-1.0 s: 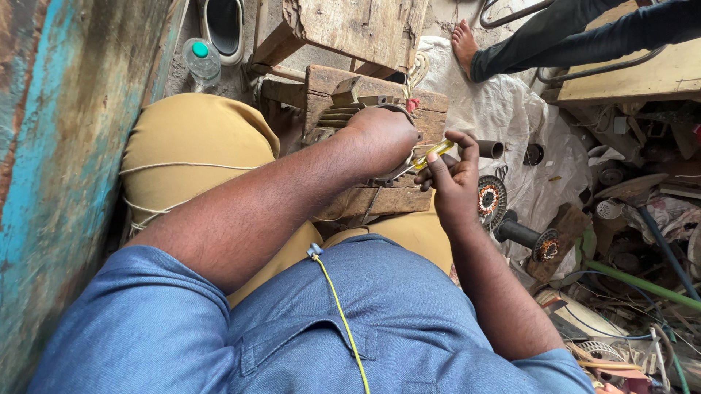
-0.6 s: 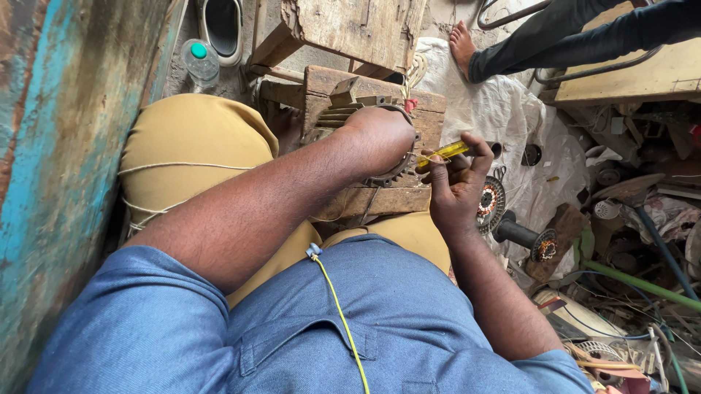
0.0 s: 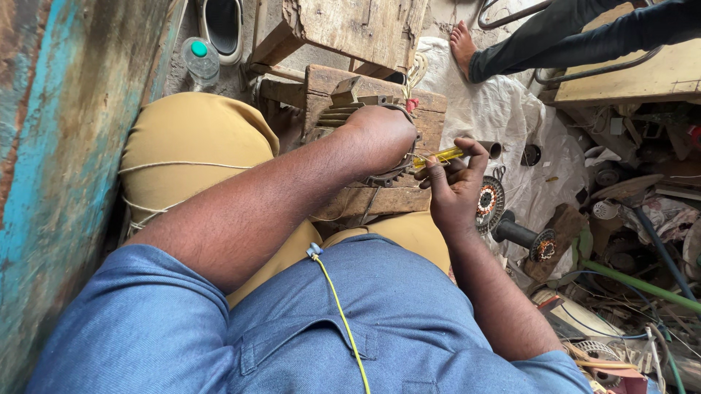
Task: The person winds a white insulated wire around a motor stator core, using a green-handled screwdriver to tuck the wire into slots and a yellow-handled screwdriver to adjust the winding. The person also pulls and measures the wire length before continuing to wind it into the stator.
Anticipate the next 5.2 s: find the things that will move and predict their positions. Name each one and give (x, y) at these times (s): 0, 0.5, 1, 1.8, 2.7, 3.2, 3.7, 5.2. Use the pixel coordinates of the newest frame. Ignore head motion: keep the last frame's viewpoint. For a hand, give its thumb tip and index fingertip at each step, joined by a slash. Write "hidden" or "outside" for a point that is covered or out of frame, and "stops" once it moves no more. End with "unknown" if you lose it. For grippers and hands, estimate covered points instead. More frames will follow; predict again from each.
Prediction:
yellow-handled screwdriver: (436, 158) (432, 158) (434, 152) (423, 168) hidden hidden hidden (412, 161)
left hand: (388, 150)/(387, 146) (388, 151)/(387, 146) (389, 163)/(391, 156) (390, 157)/(392, 151) (388, 163)/(389, 152) (385, 166)/(388, 153) (387, 171)/(389, 154) (394, 142)/(404, 134)
right hand: (431, 162)/(457, 144) (429, 158)/(452, 141) (428, 153)/(446, 133) (413, 176)/(426, 148) (396, 184)/(403, 173) (394, 179)/(398, 173) (389, 176)/(402, 172) (399, 206)/(402, 184)

